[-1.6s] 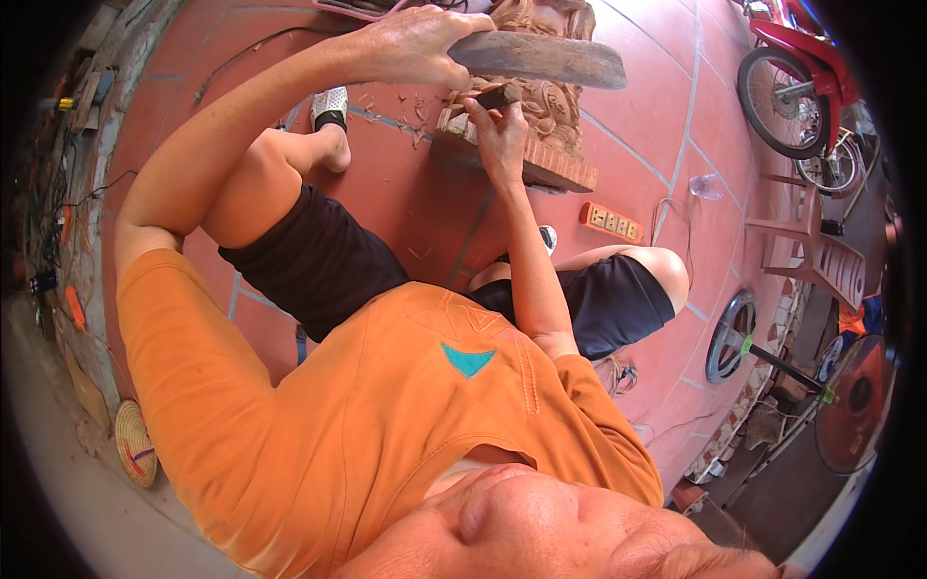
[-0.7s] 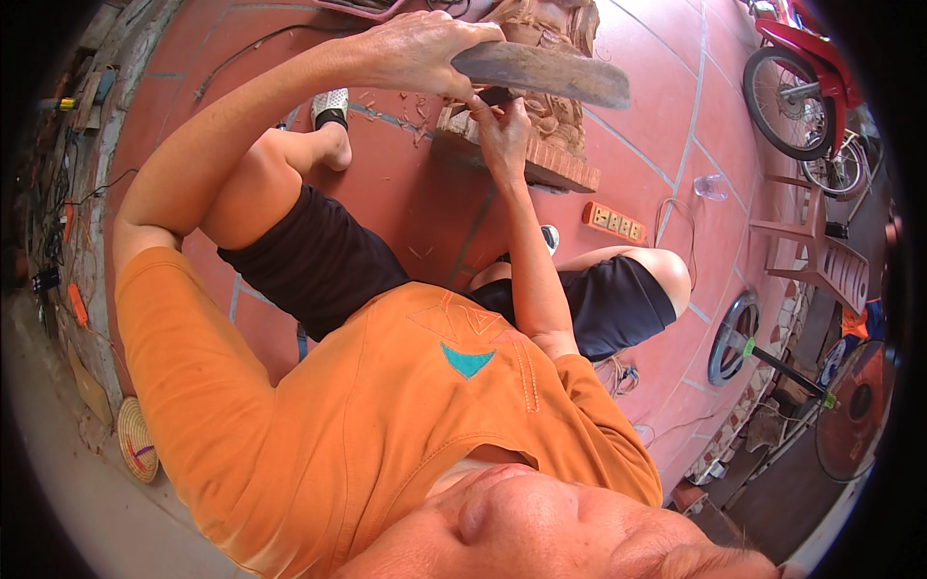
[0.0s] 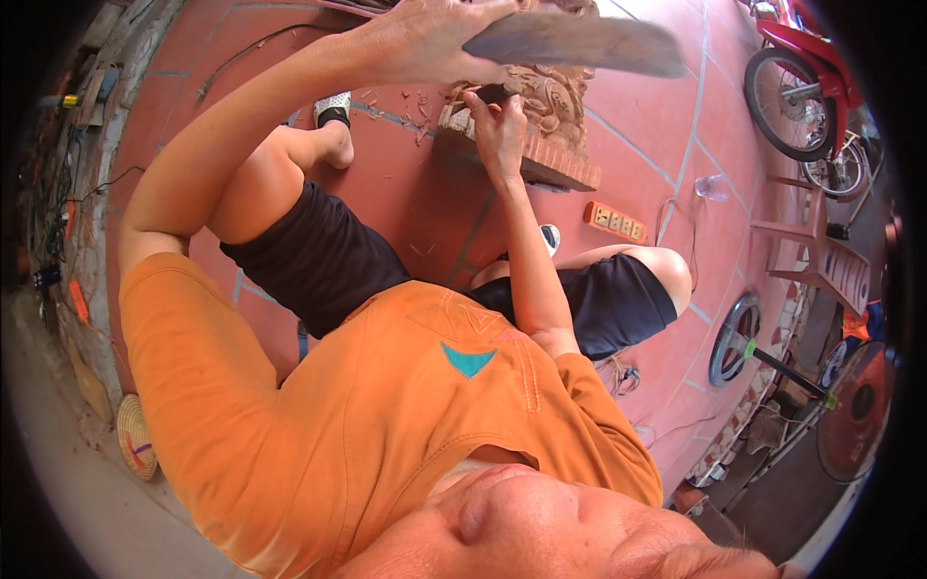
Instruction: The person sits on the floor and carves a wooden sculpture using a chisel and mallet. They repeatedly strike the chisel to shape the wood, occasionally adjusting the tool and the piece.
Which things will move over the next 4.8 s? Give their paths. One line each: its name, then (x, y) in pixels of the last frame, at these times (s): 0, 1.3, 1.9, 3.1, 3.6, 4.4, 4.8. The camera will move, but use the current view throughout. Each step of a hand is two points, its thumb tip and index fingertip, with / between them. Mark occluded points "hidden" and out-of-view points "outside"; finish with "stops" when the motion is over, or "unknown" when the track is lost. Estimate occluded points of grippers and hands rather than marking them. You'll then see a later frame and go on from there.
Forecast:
long wooden mallet stick: (500, 38) (489, 38) (489, 46) (464, 53) (451, 82) (464, 52) (477, 67)
left hand: (483, 78)/(490, 32) (498, 72)/(502, 21) (489, 83)/(491, 35) (470, 83)/(476, 37) (460, 102)/(477, 60) (473, 83)/(478, 35) (485, 104)/(499, 49)
right hand: (466, 94)/(483, 89) (480, 101)/(490, 94) (475, 99)/(482, 91) (474, 105)/(484, 95) (467, 106)/(480, 98) (486, 107)/(494, 101) (469, 113)/(481, 105)

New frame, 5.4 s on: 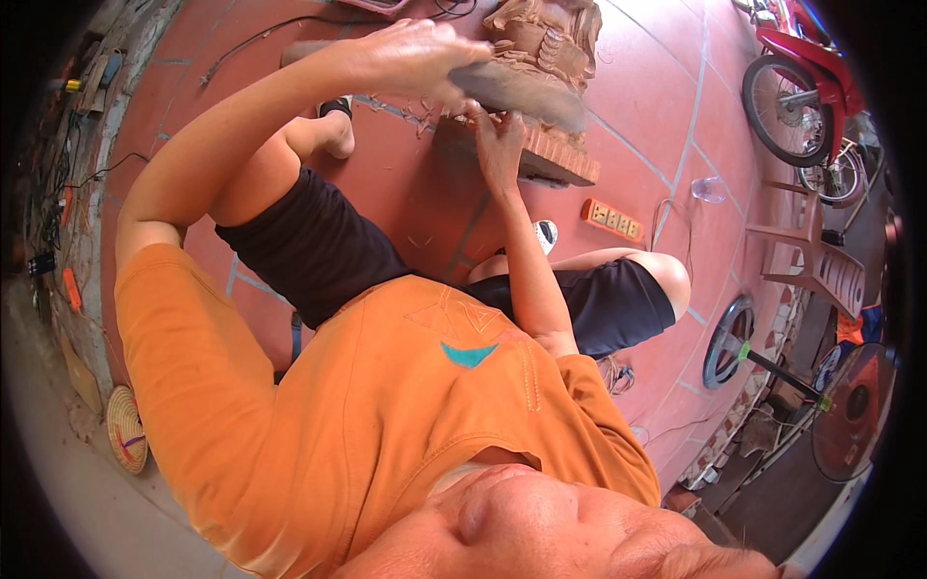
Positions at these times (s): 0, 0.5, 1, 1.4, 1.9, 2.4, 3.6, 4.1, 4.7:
long wooden mallet stick: (456, 75) (469, 29) (475, 55) (487, 59) (468, 29) (461, 38) (461, 22) (463, 24) (466, 54)
dark-handled chisel: (492, 111) (504, 113) (501, 107) (503, 109) (505, 109) (499, 104) (495, 103) (501, 98) (494, 92)
left hand: (464, 99)/(485, 59) (472, 67)/(480, 15) (471, 91)/(485, 48) (486, 96)/(503, 51) (471, 63)/(481, 12) (467, 71)/(481, 20) (469, 55)/(481, 6) (474, 58)/(489, 8) (469, 80)/(487, 44)
right hand: (471, 103)/(481, 95) (498, 106)/(505, 101) (481, 101)/(491, 97) (482, 99)/(490, 96) (494, 103)/(502, 98) (480, 99)/(490, 92) (490, 98)/(497, 93) (491, 92)/(501, 87) (479, 87)/(489, 83)

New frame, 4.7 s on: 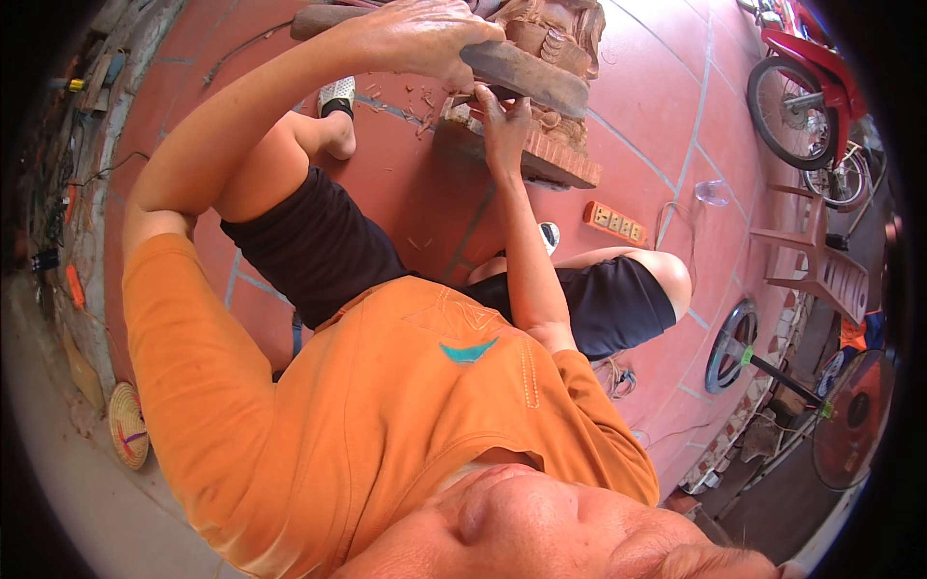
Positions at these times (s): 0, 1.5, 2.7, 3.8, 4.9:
long wooden mallet stick: (466, 56) (465, 20) (462, 21) (463, 62) (447, 20)
left hand: (469, 83)/(488, 46) (476, 55)/(490, 3) (469, 55)/(488, 1) (470, 89)/(489, 48) (459, 51)/(481, 1)

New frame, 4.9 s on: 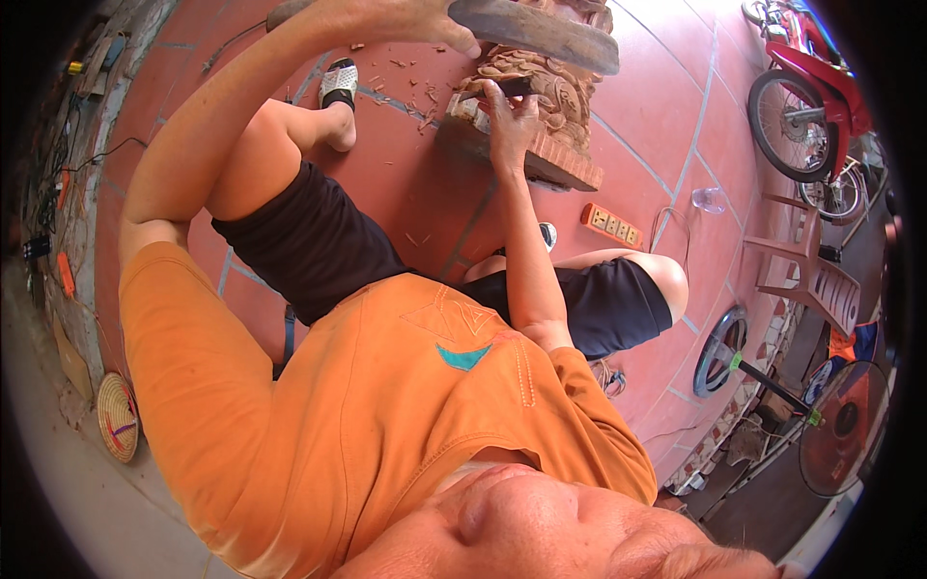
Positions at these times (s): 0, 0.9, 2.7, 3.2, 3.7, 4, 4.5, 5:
long wooden mallet stick: (461, 14) (469, 48) (382, 99) (381, 93) (374, 101) (362, 89) (372, 90) (361, 97)
dark-handled chisel: (505, 88) (510, 86) (442, 56) (436, 54) (435, 56) (428, 57) stops
left hand: (472, 47)/outside (472, 82)/(489, 32) (408, 119)/(391, 102) (403, 111)/(387, 92) (392, 117)/(362, 68) (382, 101)/(346, 55) (380, 96)/(348, 64) (373, 106)/(332, 58)
right hand: (491, 83)/(501, 79) (498, 77)/(506, 74) (427, 73)/(434, 27) (425, 76)/(432, 33) (424, 76)/(428, 47) (420, 78)/(424, 49) stops

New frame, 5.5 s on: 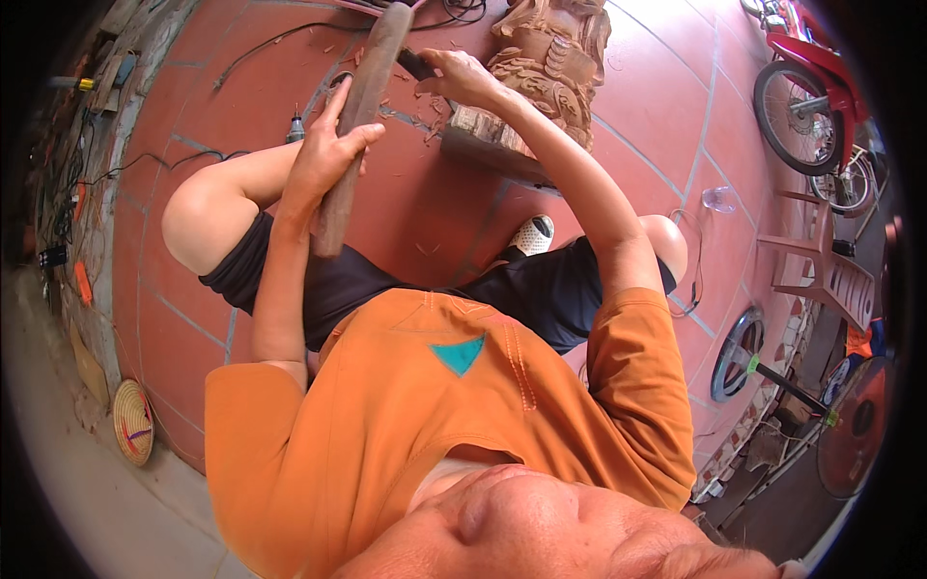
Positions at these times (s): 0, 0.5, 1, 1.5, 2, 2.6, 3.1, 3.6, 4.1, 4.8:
long wooden mallet stick: (358, 116) (338, 99) (354, 101) (356, 100) (356, 101) (348, 103) stops
dark-handled chisel: (422, 69) (419, 70) (420, 70) (420, 71) (423, 73) (452, 69) (441, 69) (436, 70) (432, 72) (428, 74)
left hand: (372, 118)/(344, 78) (354, 95)/(327, 60) (360, 97)/(336, 57) (375, 108)/(358, 66) (371, 106)/(352, 64) stops
right hand: (415, 89)/(416, 62) (413, 89)/(416, 67) (416, 88)/(416, 64) (416, 89)/(417, 65) (416, 90)/(419, 67) (446, 86)/(445, 69) (434, 87)/(438, 61) (427, 93)/(435, 67) (424, 98)/(426, 61) (421, 99)/(424, 62)

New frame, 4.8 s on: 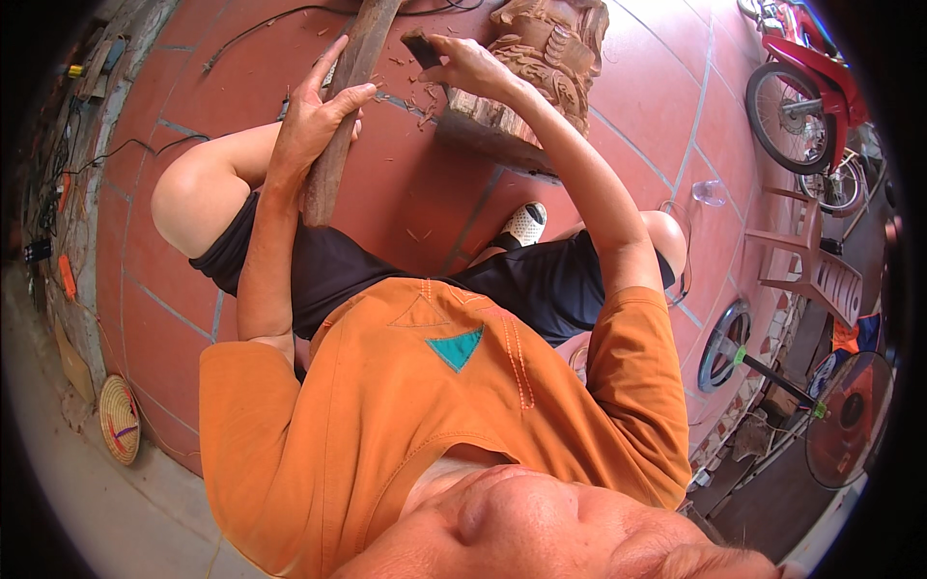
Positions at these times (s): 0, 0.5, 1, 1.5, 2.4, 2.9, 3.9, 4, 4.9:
long wooden mallet stick: (349, 85) (350, 85) (348, 83) (348, 80) (345, 88) (345, 86) (340, 82) (328, 72) (443, 22)
dark-handled chisel: (427, 56) (427, 58) (423, 60) (421, 62) (440, 56) (436, 62) (458, 61) (474, 59) (506, 94)
left hand: (371, 88)/(350, 41) (372, 88)/(350, 41) (365, 81)/(340, 33) (366, 84)/(343, 38) (368, 89)/(347, 43) (369, 90)/(349, 39) (368, 84)/(347, 30) (356, 68)/(337, 15) (483, 32)/outside
right hand: (420, 80)/(423, 44) (420, 79)/(421, 46) (416, 81)/(421, 54) (416, 84)/(418, 55) (431, 75)/(434, 52) (427, 81)/(428, 52) (444, 82)/(447, 55) (455, 81)/(463, 59) (487, 97)/(499, 82)

